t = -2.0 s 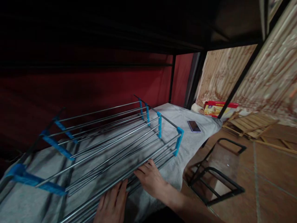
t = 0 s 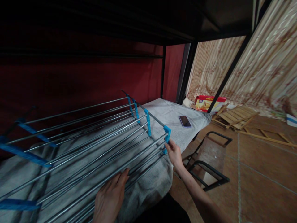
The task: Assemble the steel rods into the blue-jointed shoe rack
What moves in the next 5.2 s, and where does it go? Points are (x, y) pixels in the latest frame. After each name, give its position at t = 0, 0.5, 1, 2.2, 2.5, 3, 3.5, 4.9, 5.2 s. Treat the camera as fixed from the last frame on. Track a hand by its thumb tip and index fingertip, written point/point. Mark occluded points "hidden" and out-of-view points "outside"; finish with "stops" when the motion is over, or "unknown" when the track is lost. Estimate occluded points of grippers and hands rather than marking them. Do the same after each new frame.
blue-jointed steel shoe rack: (93, 150) (90, 153) (93, 161) (98, 159) (98, 159) (101, 157) (103, 156) (95, 157) (95, 157)
steel rod: (116, 177) (113, 179) (108, 190) (105, 196) (98, 206) (99, 201) (101, 201) (100, 194) (103, 193)
left hand: (125, 179)/(128, 171) (121, 182)/(127, 172) (118, 185)/(128, 172) unknown
right hand: (166, 143)/(163, 140) (164, 146)/(163, 140) (164, 151)/(165, 141) (113, 200)/(107, 192) (110, 202)/(106, 192) (110, 203)/(106, 193) (112, 202)/(107, 194) (102, 204)/(99, 194) (110, 195)/(101, 191)

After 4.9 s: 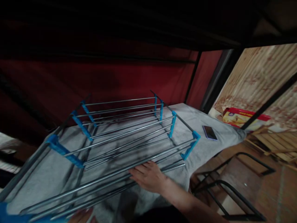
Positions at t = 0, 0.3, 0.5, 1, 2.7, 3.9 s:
blue-jointed steel shoe rack: (126, 142) (126, 142) (126, 142) (128, 140) (132, 145) (132, 147)
steel rod: (130, 172) (132, 173) (131, 172) (132, 171) (140, 180) (132, 184)
right hand: (131, 181)/(129, 172) (137, 176)/(131, 170) (155, 177)/(146, 172) (191, 149)/(192, 141) (169, 182)/(167, 174) (131, 180)/(130, 177)

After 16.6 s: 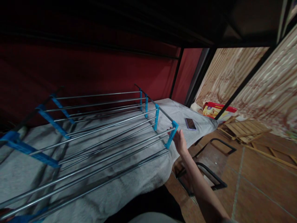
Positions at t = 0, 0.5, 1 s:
right hand: (181, 130)/(171, 130) (171, 144)/(169, 144) (166, 144)/(167, 147)

